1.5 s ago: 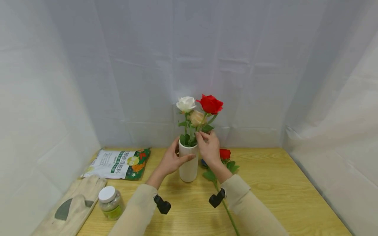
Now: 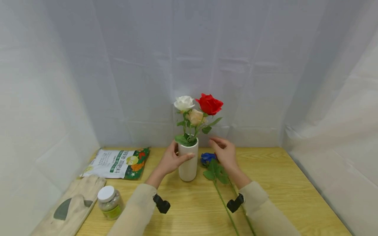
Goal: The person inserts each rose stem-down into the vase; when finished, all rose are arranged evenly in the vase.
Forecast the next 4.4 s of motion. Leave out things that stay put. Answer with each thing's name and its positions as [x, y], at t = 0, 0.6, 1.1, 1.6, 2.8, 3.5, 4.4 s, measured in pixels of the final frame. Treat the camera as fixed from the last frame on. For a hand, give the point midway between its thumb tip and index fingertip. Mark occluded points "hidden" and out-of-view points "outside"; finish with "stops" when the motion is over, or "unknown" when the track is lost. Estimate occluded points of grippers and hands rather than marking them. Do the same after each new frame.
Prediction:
red rose: [224, 155] [224, 155] [224, 155] [224, 155] [238, 152] [255, 125] [283, 111]
right hand: [204, 139] [223, 151] [227, 168] [225, 178] [230, 176] [234, 156] [238, 135]

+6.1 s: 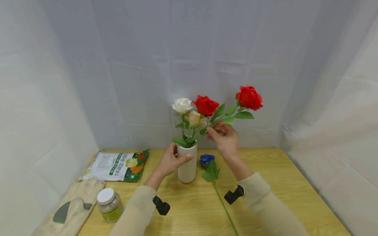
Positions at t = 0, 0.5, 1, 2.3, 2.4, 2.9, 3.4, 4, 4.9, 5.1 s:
red rose: [249, 99] [236, 102] [226, 104] [220, 99] [218, 99] [210, 115] [209, 116] [213, 118] [211, 117] [210, 117]
right hand: [205, 127] [198, 131] [194, 135] [196, 130] [196, 130] [190, 140] [190, 140] [193, 136] [192, 138] [195, 141]

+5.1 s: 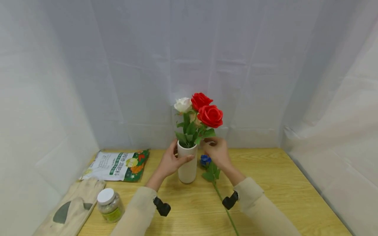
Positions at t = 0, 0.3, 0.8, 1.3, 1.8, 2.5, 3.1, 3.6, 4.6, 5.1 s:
blue rose: [206, 161] [206, 161] [206, 161] [206, 161] [206, 161] [210, 161] [218, 159] [220, 144] [258, 111] [280, 109]
right hand: [196, 140] [203, 142] [214, 151] [218, 168] [216, 182] [212, 190] [215, 187] [218, 171] [229, 137] [235, 126]

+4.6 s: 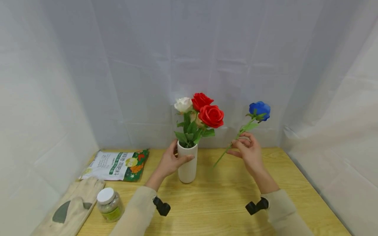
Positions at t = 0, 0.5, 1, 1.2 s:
blue rose: [259, 111] [281, 109] [283, 105] [281, 103]
right hand: [229, 137] [236, 126] [233, 121] [230, 120]

